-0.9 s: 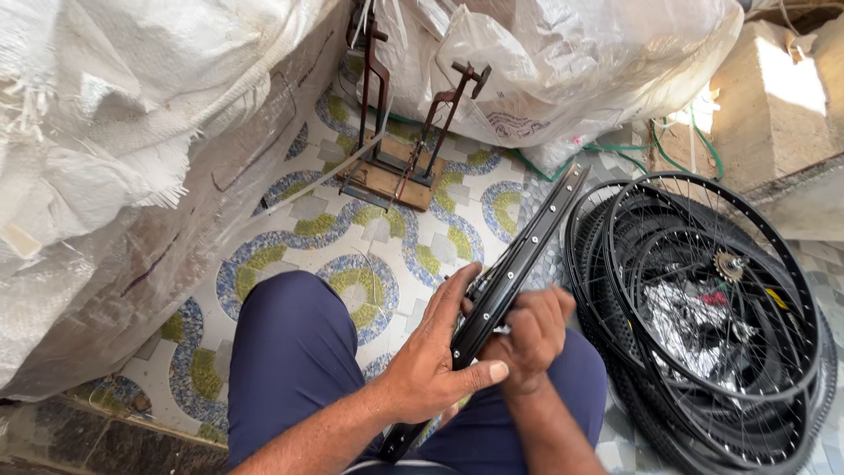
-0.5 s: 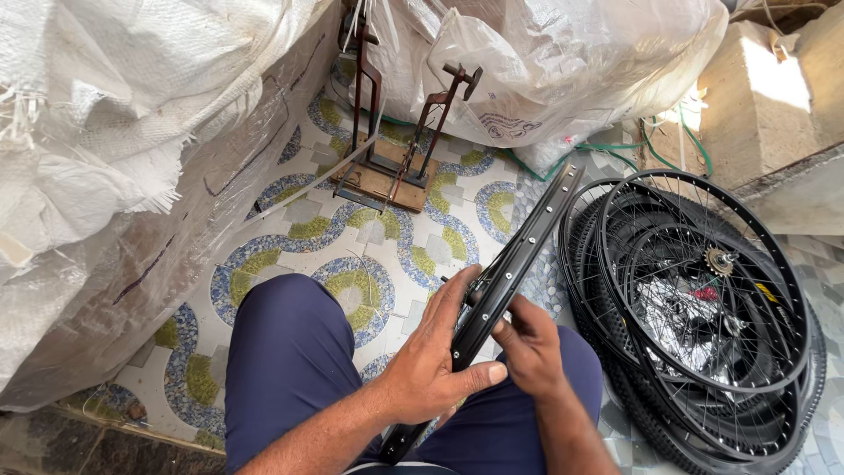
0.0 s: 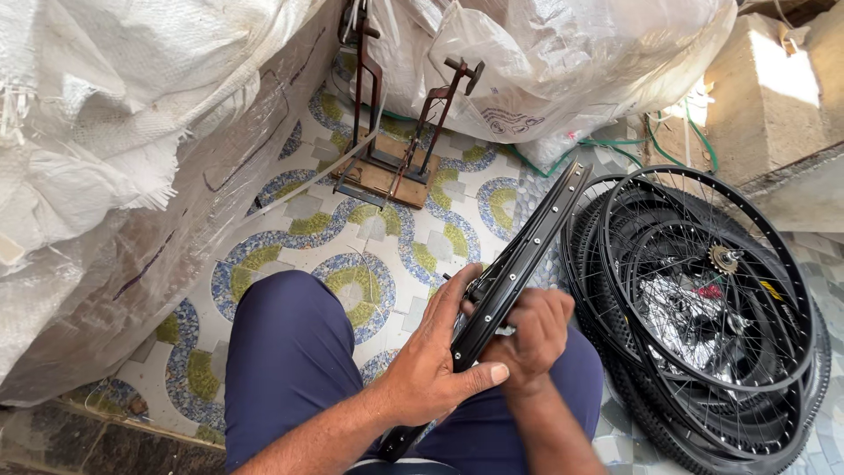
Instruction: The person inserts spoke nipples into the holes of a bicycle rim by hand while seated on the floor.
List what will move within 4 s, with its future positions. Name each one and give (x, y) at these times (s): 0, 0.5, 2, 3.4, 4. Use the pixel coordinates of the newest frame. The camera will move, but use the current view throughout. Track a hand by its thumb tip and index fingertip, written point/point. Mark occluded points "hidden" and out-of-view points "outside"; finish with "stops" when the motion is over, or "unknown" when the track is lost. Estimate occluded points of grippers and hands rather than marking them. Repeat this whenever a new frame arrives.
black spoked bicycle wheel: (489, 307) (496, 301) (506, 289) (518, 287) (501, 282)
small round metal spoke wrench: hidden (511, 321) (566, 283) hidden hidden
left hand: (502, 372)/(468, 267) (472, 412)/(457, 308) (526, 333)/(509, 249) (474, 257)/(465, 262) (470, 252)/(463, 275)
right hand: (470, 301)/(502, 310) (496, 333)/(499, 309) (594, 288)/(574, 279) (532, 283)/(526, 284) (528, 293)/(511, 294)

